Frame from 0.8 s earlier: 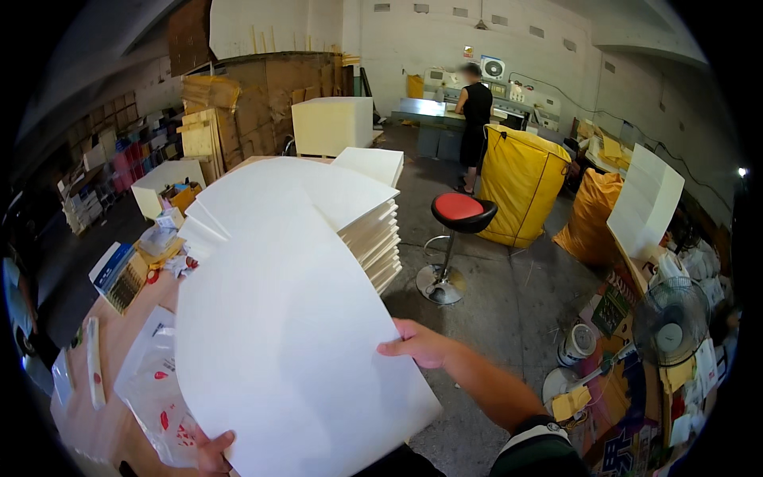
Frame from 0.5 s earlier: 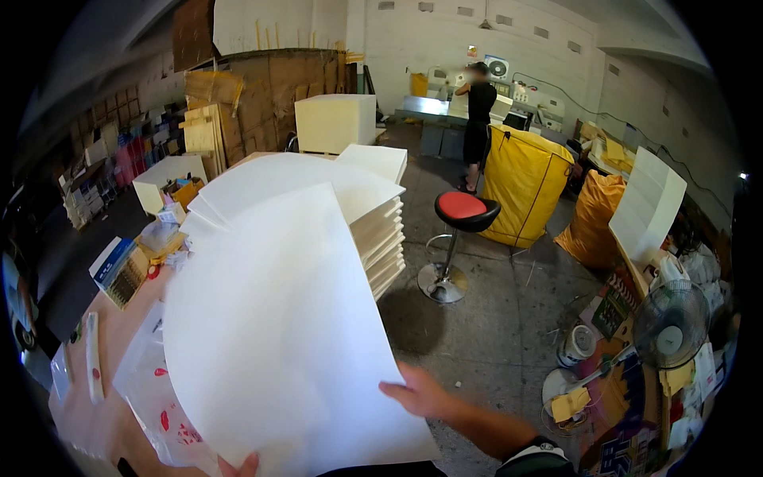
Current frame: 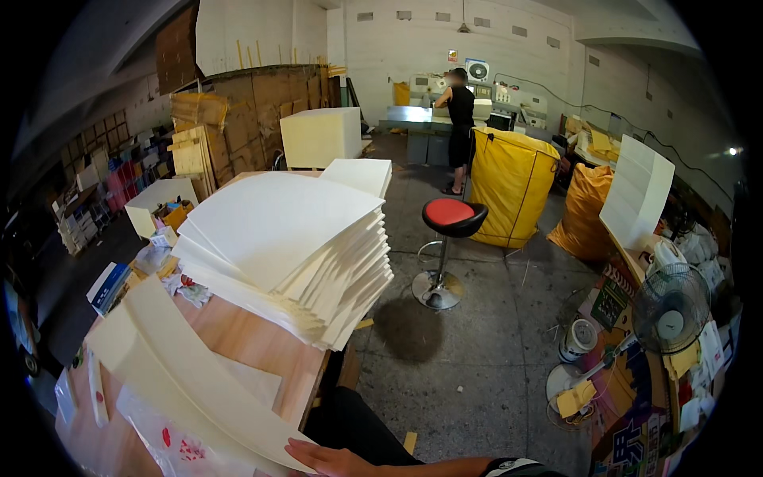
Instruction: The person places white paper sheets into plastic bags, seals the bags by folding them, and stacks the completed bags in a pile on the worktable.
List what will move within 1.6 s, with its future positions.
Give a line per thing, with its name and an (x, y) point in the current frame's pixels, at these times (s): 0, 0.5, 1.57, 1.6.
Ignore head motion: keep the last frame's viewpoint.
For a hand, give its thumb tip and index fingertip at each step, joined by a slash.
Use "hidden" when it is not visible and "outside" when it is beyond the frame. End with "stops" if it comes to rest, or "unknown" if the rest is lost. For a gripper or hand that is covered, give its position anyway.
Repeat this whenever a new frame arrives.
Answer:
bundle of white paper sheets: (188, 376) (123, 436) (308, 404) (309, 412)
clear plastic bag with red print: (173, 434) (173, 434) (174, 422) (174, 419)
left hand: (286, 462)/(265, 447) (283, 457)/(250, 437) (187, 462)/(166, 459) (185, 458)/(165, 452)
right hand: (312, 471)/(290, 447) outside (424, 406)/(411, 396) (423, 411)/(409, 400)

